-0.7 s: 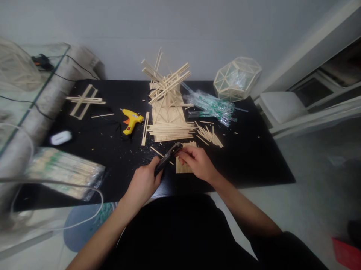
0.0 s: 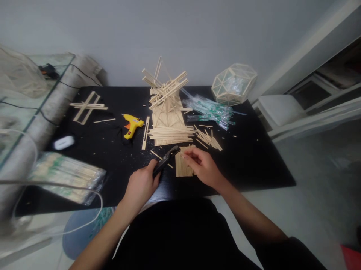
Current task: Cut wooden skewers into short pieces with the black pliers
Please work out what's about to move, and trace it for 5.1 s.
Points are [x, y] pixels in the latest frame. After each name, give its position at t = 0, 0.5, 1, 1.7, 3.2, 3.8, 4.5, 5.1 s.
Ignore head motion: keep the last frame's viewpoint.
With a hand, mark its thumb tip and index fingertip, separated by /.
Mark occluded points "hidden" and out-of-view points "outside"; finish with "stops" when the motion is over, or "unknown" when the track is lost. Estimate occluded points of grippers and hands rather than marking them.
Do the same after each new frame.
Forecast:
black pliers: [166, 160] [167, 161] [167, 161] [167, 161] [151, 160] [164, 159] stops
wooden skewer: [189, 157] [203, 160] [201, 158] [204, 158] [178, 151] hidden hidden hidden
left hand: [157, 171]/[156, 170] [156, 172]/[155, 166] [157, 169]/[157, 160] [156, 169]/[156, 156] [149, 166]/[145, 159] [159, 168]/[156, 159] [159, 169]/[157, 160] [156, 170]/[157, 164]
right hand: [182, 155]/[182, 158] [179, 163]/[174, 157] [178, 159]/[176, 160] [184, 157]/[184, 160] [178, 152]/[170, 153] [174, 158]/[174, 156] [175, 158]/[176, 160] [175, 159]/[175, 161]

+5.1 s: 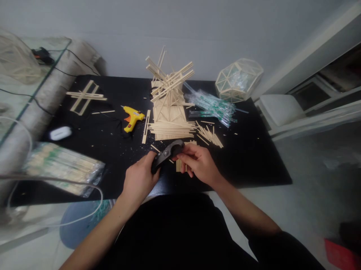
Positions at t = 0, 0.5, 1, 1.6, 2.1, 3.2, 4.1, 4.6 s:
black pliers: [166, 154] [159, 154] [105, 155] [25, 157] [126, 136] [139, 138] [140, 150] [145, 151]
wooden skewer: hidden [186, 178] [151, 157] [113, 159] [144, 149] [158, 146] [157, 145] [155, 143]
short wooden stick: [156, 149] [156, 149] [156, 149] [155, 150] [149, 153] [159, 145] hidden hidden
left hand: [157, 165]/[157, 159] [167, 163]/[165, 172] [135, 162]/[132, 161] [94, 150]/[88, 158] [137, 142]/[129, 141] [160, 146]/[156, 149] [131, 161]/[129, 149] [136, 161]/[135, 150]
right hand: [177, 154]/[177, 156] [178, 150]/[177, 144] [182, 143]/[185, 150] [161, 154]/[156, 150] [149, 153]/[147, 153] [159, 152]/[157, 155] stops

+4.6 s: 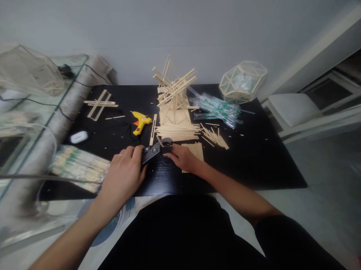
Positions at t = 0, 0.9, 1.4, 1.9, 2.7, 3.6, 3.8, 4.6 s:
black pliers: [152, 152] [155, 152] [155, 152] [144, 157] [159, 160] [167, 160] [167, 165] [164, 158]
wooden skewer: [162, 145] [163, 146] [163, 146] [157, 153] [166, 155] [181, 161] [182, 163] [212, 156]
left hand: [144, 162]/[143, 151] [141, 162]/[141, 158] [134, 161]/[139, 159] [145, 161]/[143, 160] [160, 164]/[153, 175] [170, 164]/[160, 173] [172, 167]/[161, 175] [166, 161]/[155, 175]
right hand: [165, 154]/[164, 154] [165, 154]/[164, 156] [164, 155]/[164, 157] [170, 156]/[169, 155] [167, 158]/[166, 162] [178, 160]/[177, 163] [179, 154]/[176, 152] [200, 138]/[204, 141]

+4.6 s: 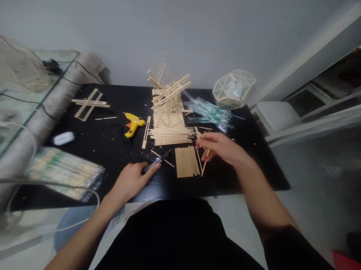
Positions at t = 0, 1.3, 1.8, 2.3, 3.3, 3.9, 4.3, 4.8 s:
black pliers: [157, 161] [152, 155] [158, 155] [164, 157] [128, 153] [123, 154] stops
wooden skewer: [205, 160] [182, 158] [162, 166] [167, 167] [156, 155] [159, 156] stops
left hand: [160, 165]/[147, 180] [150, 161]/[144, 176] [159, 161]/[151, 166] [164, 165]/[151, 165] [124, 155]/[140, 168] [118, 157]/[139, 167] stops
right hand: [194, 142]/[197, 145] [185, 147]/[185, 147] [171, 155]/[171, 153] [171, 158]/[174, 158] [155, 155]/[155, 151] [167, 150]/[166, 147] [187, 142]/[183, 142] [189, 138]/[187, 138]

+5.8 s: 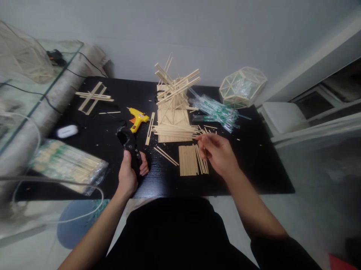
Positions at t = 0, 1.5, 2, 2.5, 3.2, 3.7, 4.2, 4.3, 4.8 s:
black pliers: [130, 148] [172, 158] [171, 157] [170, 157] [170, 159] [170, 158] stops
wooden skewer: [199, 154] [188, 153] hidden hidden hidden hidden hidden hidden [195, 155]
left hand: [128, 150]/[145, 162] [171, 168]/[168, 163] [171, 167]/[163, 170] [169, 164]/[161, 170] [169, 166]/[162, 169] [169, 164]/[161, 173] [171, 164]/[164, 172] [171, 164]/[164, 173] [169, 163]/[156, 168]
right hand: [202, 138]/[197, 141] [181, 154]/[182, 160] [181, 155]/[181, 159] [179, 157]/[179, 155] [179, 156]/[183, 168] [180, 155]/[182, 164] [181, 154]/[183, 166] [182, 154]/[183, 165] [186, 155]/[184, 156]

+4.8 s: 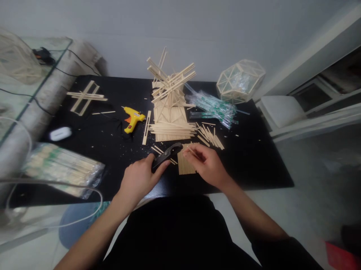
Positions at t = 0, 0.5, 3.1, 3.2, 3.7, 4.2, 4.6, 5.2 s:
black pliers: [166, 156] [169, 157] [220, 163] [219, 162] [216, 164] [214, 169] [192, 172] [158, 155]
wooden skewer: [193, 153] [205, 157] [209, 172] [207, 172] [204, 180] [204, 185] [203, 178] [187, 176]
left hand: [167, 162]/[154, 168] [169, 165]/[154, 163] outside outside outside outside [133, 216]/[142, 198] [169, 168]/[167, 171]
right hand: [183, 154]/[181, 155] [179, 160]/[175, 156] [226, 133]/[221, 145] [224, 133]/[219, 145] [217, 134]/[213, 147] [213, 138]/[209, 151] [191, 147]/[191, 158] [182, 149]/[173, 151]

